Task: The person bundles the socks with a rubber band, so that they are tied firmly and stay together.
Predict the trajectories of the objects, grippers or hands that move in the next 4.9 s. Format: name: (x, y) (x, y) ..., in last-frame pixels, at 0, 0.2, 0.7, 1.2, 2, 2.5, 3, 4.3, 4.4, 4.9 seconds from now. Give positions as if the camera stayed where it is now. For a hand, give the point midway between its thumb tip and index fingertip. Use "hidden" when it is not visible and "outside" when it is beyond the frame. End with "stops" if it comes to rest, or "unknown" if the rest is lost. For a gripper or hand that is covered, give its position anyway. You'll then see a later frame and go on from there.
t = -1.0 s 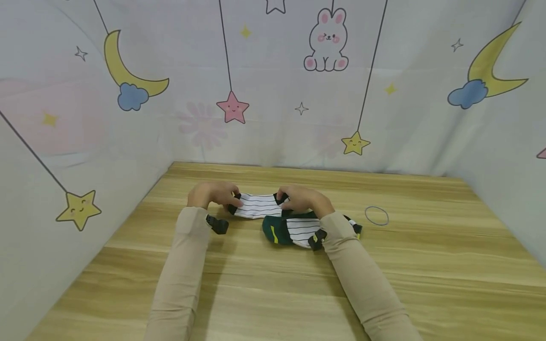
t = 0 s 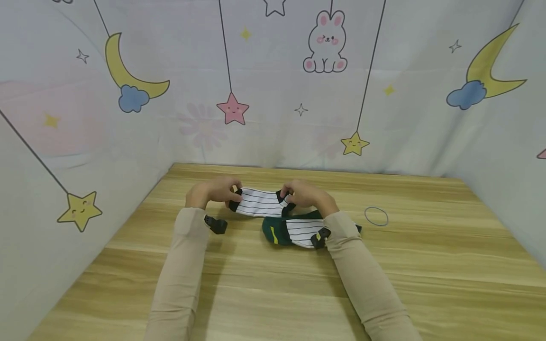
white striped sock with black toe and heel: (260, 203) (260, 202) (261, 199) (262, 194) (271, 190) (280, 189) (286, 189) (305, 193) (305, 193) (312, 197)
left hand: (238, 195) (238, 194) (238, 191) (239, 185) (245, 182) (250, 180) (257, 178) (272, 185) (272, 185) (278, 191)
right hand: (280, 198) (280, 197) (281, 194) (282, 191) (294, 185) (303, 185) (312, 184) (330, 189) (330, 189) (337, 190)

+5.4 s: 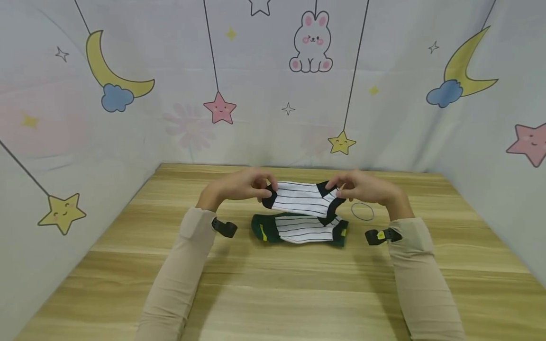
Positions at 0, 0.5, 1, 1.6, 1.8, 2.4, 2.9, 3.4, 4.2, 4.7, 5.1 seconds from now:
white striped sock with black toe and heel: (302, 199) (303, 206) (304, 217) (303, 223) (304, 223) (303, 225) (302, 225) (302, 224) (303, 225) (296, 231) (291, 235)
stack of green and striped socks: (299, 229) (299, 229) (299, 229) (299, 229) (299, 229) (299, 229) (299, 229) (299, 229) (306, 239) (302, 242) (296, 245)
left hand: (269, 193) (269, 200) (270, 209) (270, 217) (269, 218) (269, 222) (267, 224) (267, 226) (267, 229) (264, 234) (261, 239)
right hand: (326, 192) (326, 200) (330, 209) (328, 215) (328, 216) (330, 221) (328, 223) (328, 224) (328, 223) (324, 222) (321, 227)

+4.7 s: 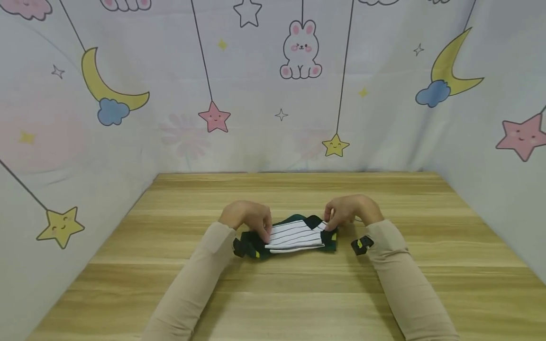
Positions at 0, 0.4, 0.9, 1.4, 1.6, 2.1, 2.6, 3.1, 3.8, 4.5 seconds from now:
white striped sock with black toe and heel: (293, 235) (288, 240) (288, 240) (288, 241) (286, 241) (284, 240) (283, 239) (280, 240) (279, 240) (278, 244)
stack of green and striped socks: (291, 243) (286, 246) (286, 247) (285, 246) (285, 245) (283, 244) (282, 243) (278, 243) (277, 244) (275, 249)
left hand: (262, 239) (259, 245) (269, 239) (279, 237) (281, 235) (287, 231) (287, 227) (286, 226) (285, 225) (282, 232)
right hand: (321, 225) (318, 230) (319, 230) (313, 225) (310, 222) (304, 216) (301, 212) (305, 206) (318, 198) (335, 195)

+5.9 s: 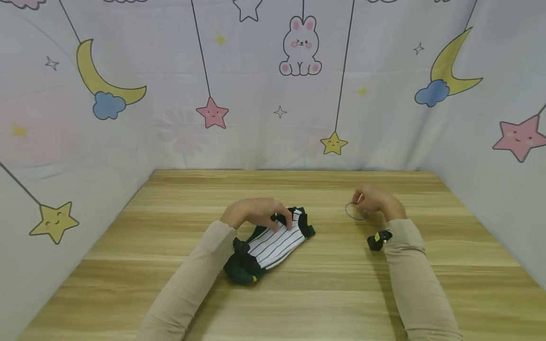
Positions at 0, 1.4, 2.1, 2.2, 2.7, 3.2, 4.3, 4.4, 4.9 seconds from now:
white striped sock with black toe and heel: (276, 243) (276, 238) (276, 233) (276, 232) (277, 227) (280, 221) (281, 212) stops
stack of green and striped socks: (271, 248) (272, 242) (272, 236) (272, 236) (274, 230) (276, 223) (278, 215) stops
thin blue rubber band: (357, 211) (353, 213) (341, 197) (340, 200) (335, 196) (335, 190) (321, 180) (318, 180) (310, 183)
left hand: (279, 229) (282, 221) (283, 214) (284, 213) (284, 206) (284, 201) (283, 193) stops
right hand: (351, 206) (345, 203) (331, 187) (330, 186) (327, 184) (322, 182) (307, 180) (305, 180) (297, 184)

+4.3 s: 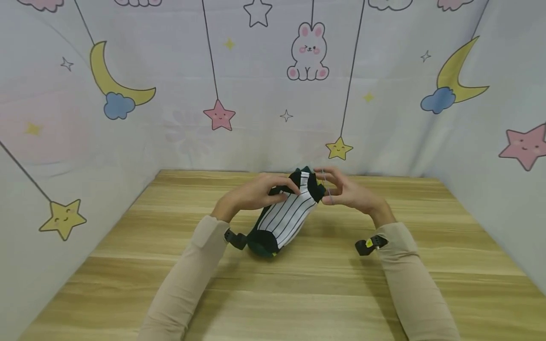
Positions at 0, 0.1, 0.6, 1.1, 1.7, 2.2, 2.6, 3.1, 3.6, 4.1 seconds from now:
white striped sock with black toe and heel: (287, 215) (287, 215) (287, 217) (285, 219) (285, 218) (293, 215) (309, 202) (316, 201) (311, 215) (309, 217)
stack of green and striped socks: (283, 218) (283, 218) (284, 220) (281, 220) (281, 219) (289, 217) (305, 201) (313, 200) (309, 211) (309, 213)
thin blue rubber band: (327, 184) (324, 184) (316, 187) (309, 192) (309, 192) (310, 182) (315, 175) (322, 181) (313, 196) (311, 199)
left hand: (288, 196) (289, 195) (289, 198) (292, 200) (294, 191) (293, 183) (292, 179) (294, 191) (302, 194) (302, 206)
right hand: (312, 184) (311, 183) (302, 187) (297, 194) (296, 194) (307, 187) (324, 172) (328, 166) (312, 176) (305, 178)

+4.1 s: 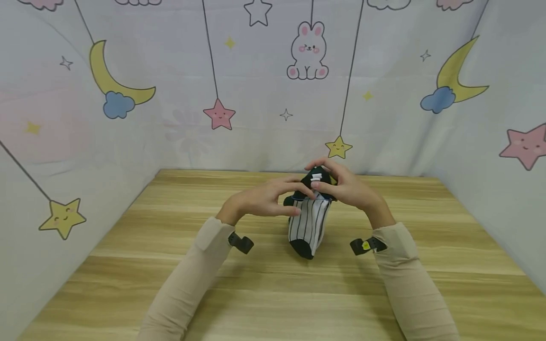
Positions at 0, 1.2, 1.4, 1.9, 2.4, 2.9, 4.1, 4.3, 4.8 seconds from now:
white striped sock with black toe and heel: (309, 216) (296, 198) (295, 196) (290, 196) (288, 192) (289, 179) (289, 195) (288, 199) (286, 202)
stack of green and striped socks: (308, 212) (299, 196) (299, 195) (298, 196) (296, 193) (297, 179) (291, 193) (289, 197) (287, 200)
thin blue rubber band: (311, 198) (309, 187) (314, 189) (314, 195) (323, 196) (324, 170) (315, 173) (310, 174) (308, 176)
left hand: (302, 205) (289, 180) (287, 177) (285, 174) (281, 170) (274, 156) (284, 179) (287, 181) (294, 178)
right hand: (305, 177) (319, 171) (318, 181) (316, 209) (351, 220) (343, 156) (303, 160) (296, 167) (293, 171)

